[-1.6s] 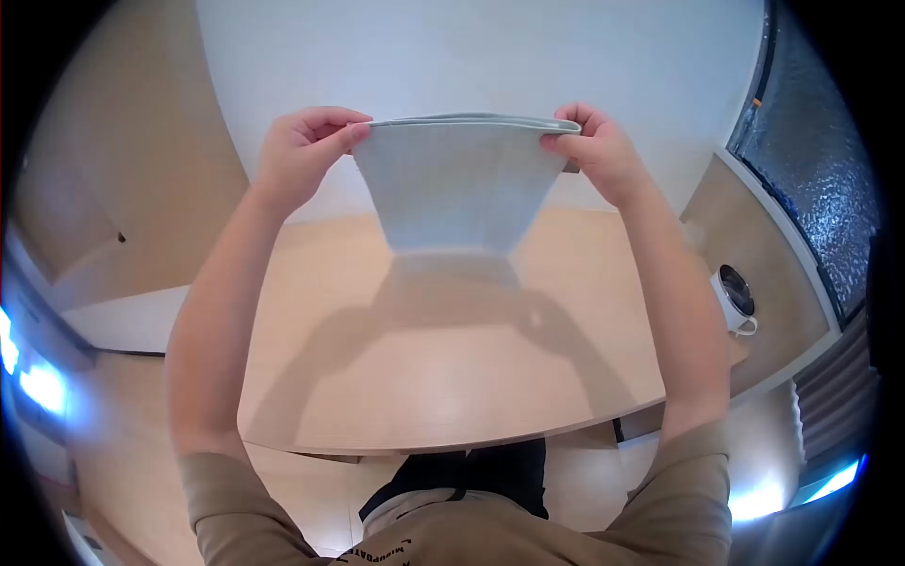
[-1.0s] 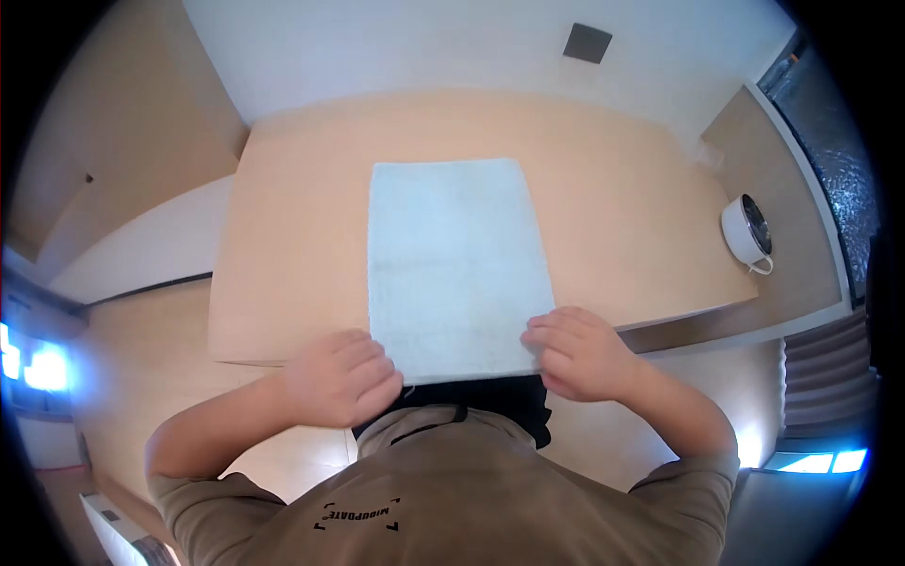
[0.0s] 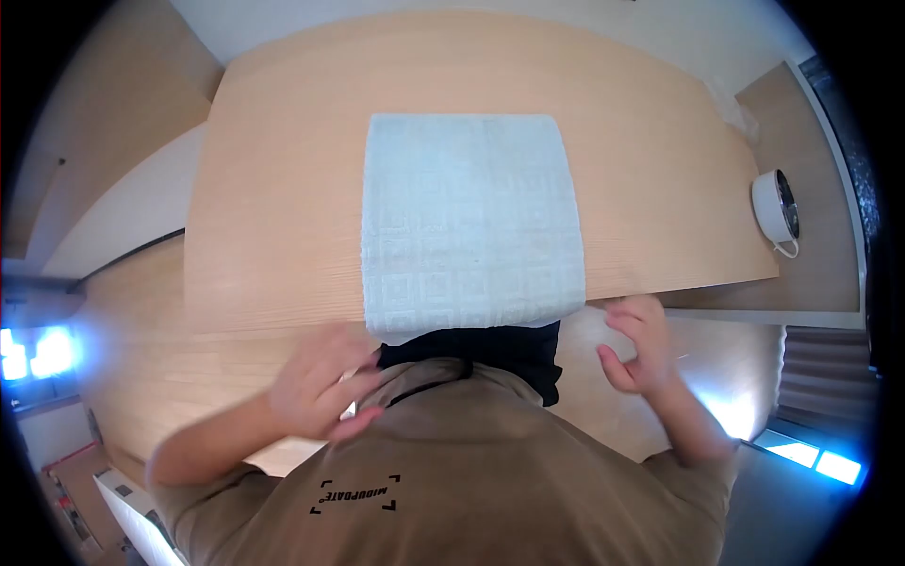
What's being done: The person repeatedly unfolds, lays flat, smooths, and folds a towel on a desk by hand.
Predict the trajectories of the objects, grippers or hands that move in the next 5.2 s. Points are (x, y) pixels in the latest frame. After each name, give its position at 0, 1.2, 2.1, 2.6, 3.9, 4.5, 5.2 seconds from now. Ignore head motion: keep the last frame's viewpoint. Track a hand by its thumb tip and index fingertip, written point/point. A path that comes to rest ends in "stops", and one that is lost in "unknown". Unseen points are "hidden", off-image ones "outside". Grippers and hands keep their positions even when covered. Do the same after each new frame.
light blue towel: (471, 224) (481, 312) (493, 225) (473, 225) (487, 171) (546, 131) (509, 167)
left hand: (369, 409)/(377, 362) (373, 430)/(388, 427) (415, 196)/(400, 174) (432, 281)/(424, 196) (405, 165)/(384, 127) (520, 71)/(505, 69) (495, 142)/(523, 122)
right hand: (591, 357)/(604, 313) (571, 410)/(568, 396) (567, 183)/(562, 176) (528, 238)/(527, 166) (512, 144)/(527, 123) (568, 76)/(555, 52) (514, 153)/(528, 138)

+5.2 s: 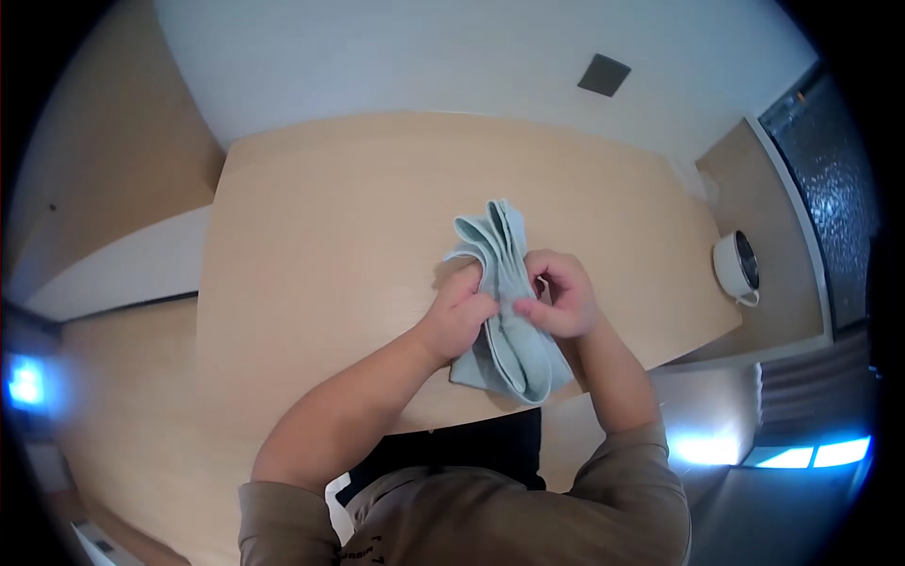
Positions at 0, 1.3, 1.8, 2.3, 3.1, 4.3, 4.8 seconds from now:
light blue towel: (509, 311) (531, 395) (432, 348) (411, 366) (499, 110) (446, 305) (468, 303)
left hand: (502, 296)/(523, 272) (528, 477)/(518, 468) (267, 433)/(251, 404) (286, 449)/(262, 400) (81, 96)/(98, 65) (258, 292)/(229, 255) (276, 290)/(246, 248)
right hand: (517, 304)/(527, 288) (572, 378)/(567, 341) (614, 239)/(616, 225) (520, 398)/(511, 372) (758, 135)/(751, 122) (600, 256)/(605, 223) (612, 230)/(611, 205)

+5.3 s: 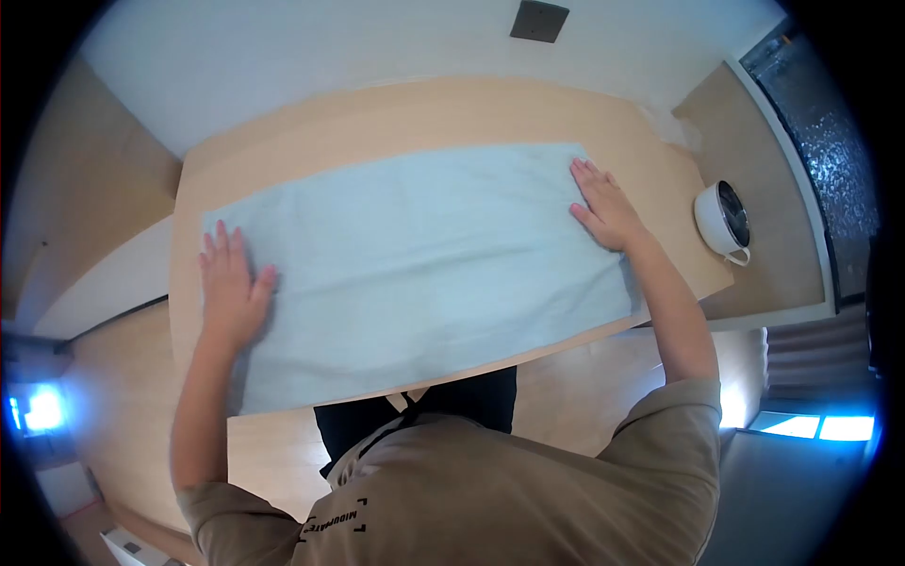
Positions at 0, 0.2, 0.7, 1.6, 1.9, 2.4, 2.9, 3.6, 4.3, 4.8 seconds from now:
light blue towel: (421, 269) (444, 265) (447, 264) (429, 268) (450, 266) (508, 262) (535, 251) (412, 277) (409, 280) (422, 276)
left hand: (266, 270)/(236, 230) (400, 294)/(390, 228) (446, 314)/(439, 252) (227, 205)/(215, 203) (472, 183)/(456, 165) (591, 154)/(593, 145) (600, 116)/(604, 111) (392, 147)/(387, 136) (376, 157)/(376, 150) (503, 204)/(510, 159)
right hand: (575, 206)/(577, 166) (601, 198)/(603, 166) (601, 169)/(607, 168) (611, 152)/(620, 142) (618, 167)/(631, 160) (638, 305)/(649, 308) (659, 300)/(673, 303) (434, 372)/(431, 365) (430, 388)/(427, 380) (517, 354)/(533, 304)

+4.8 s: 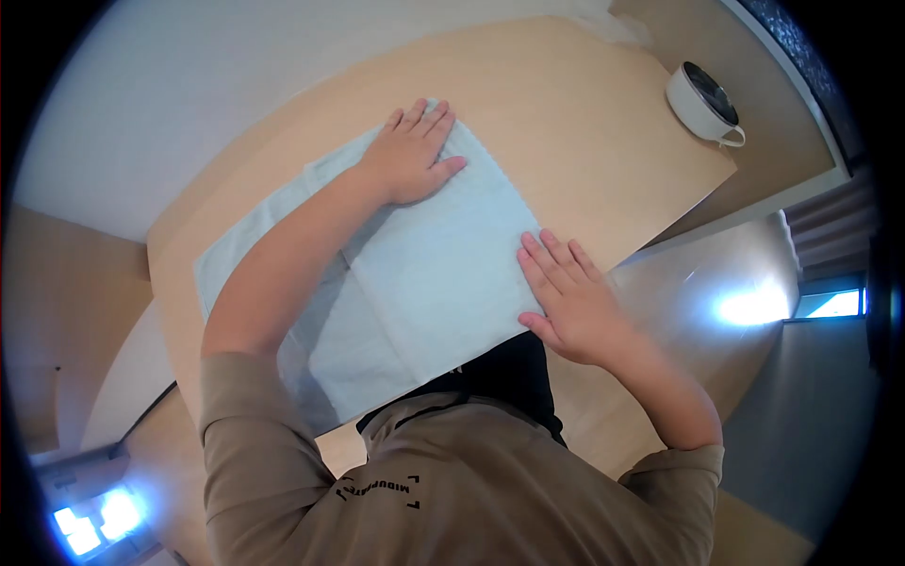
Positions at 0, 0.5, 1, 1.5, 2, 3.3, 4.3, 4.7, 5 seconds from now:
light blue towel: (396, 266) (417, 253) (426, 228) (416, 235) (408, 219) (316, 455) (333, 344) (350, 309) (333, 288)
left hand: (457, 159)/(448, 111) (457, 120)/(442, 85) (465, 87)/(446, 49) (371, 161)/(361, 120) (234, 246)/(229, 241) (307, 560)/(313, 553) (305, 463)/(296, 465) (229, 297)/(220, 286) (202, 256)/(195, 253)
right hand: (526, 315)/(525, 254) (548, 279)/(545, 209) (539, 245)/(526, 181) (464, 303)/(438, 241) (406, 389)/(366, 338) (552, 505)/(542, 507) (525, 362)/(522, 358) (403, 172)/(410, 161) (372, 113)/(380, 102)

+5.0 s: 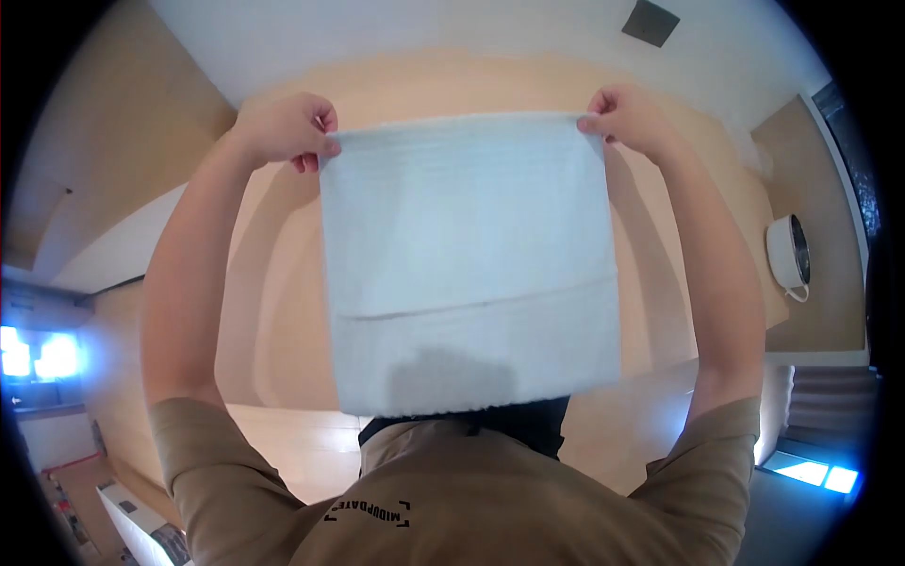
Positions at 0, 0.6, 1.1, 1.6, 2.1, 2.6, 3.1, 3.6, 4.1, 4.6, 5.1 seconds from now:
light blue towel: (470, 262) (491, 244) (485, 246) (485, 244) (480, 241) (475, 237) (488, 242) (482, 241) (480, 248) (479, 250) (480, 255)
left hand: (333, 149)/(325, 141) (358, 227)/(360, 212) (347, 232)/(343, 229) (381, 161)/(373, 135) (421, 143)/(393, 95) unknown
right hand: (584, 127)/(592, 121) (606, 202)/(604, 194) (615, 214)/(616, 211) (588, 158)/(586, 138) (508, 128)/(533, 88) (446, 117)/(457, 72) (516, 136)/(545, 94) (544, 222)/(562, 167) (535, 221)/(555, 169) (532, 234)/(531, 181) (537, 249)/(542, 184)

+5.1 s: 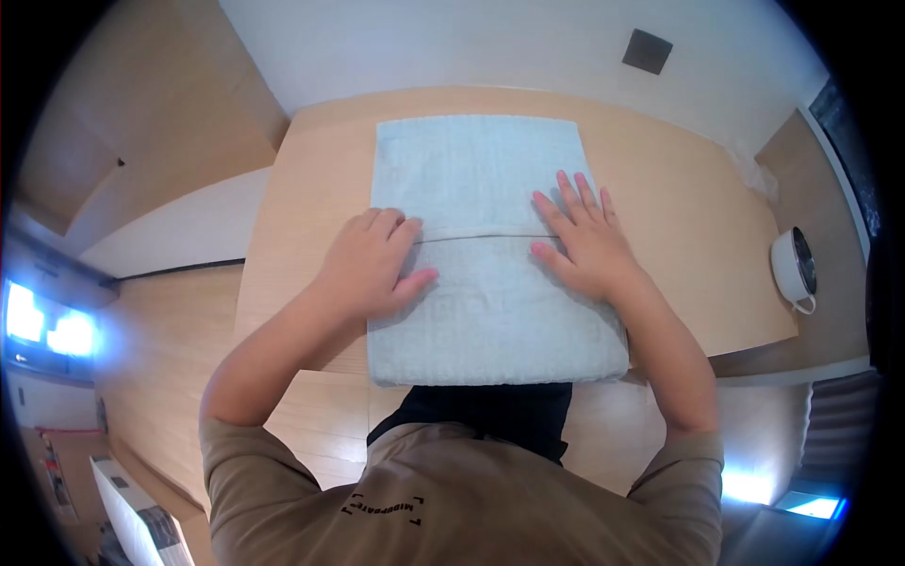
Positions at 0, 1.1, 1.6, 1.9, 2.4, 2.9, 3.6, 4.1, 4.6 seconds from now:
light blue towel: (489, 250) (494, 253) (495, 306) (493, 277) (491, 224) (509, 211) (471, 251) (478, 272) (477, 286)
left hand: (423, 270)/(415, 229) (392, 394)/(376, 388) (378, 465)/(384, 456) (333, 359)/(329, 354) (390, 155)/(385, 151) (346, 160)/(346, 145) (370, 355)/(361, 328) (444, 352)/(441, 273) (429, 360)/(436, 287)
right hand: (539, 247)/(544, 193) (618, 385)/(626, 377) (628, 441)/(637, 428) (681, 323)/(689, 314) (579, 154)/(580, 153) (664, 165)/(659, 159) (486, 274)/(485, 203) (512, 337)/(517, 261) (534, 368)/(535, 294)

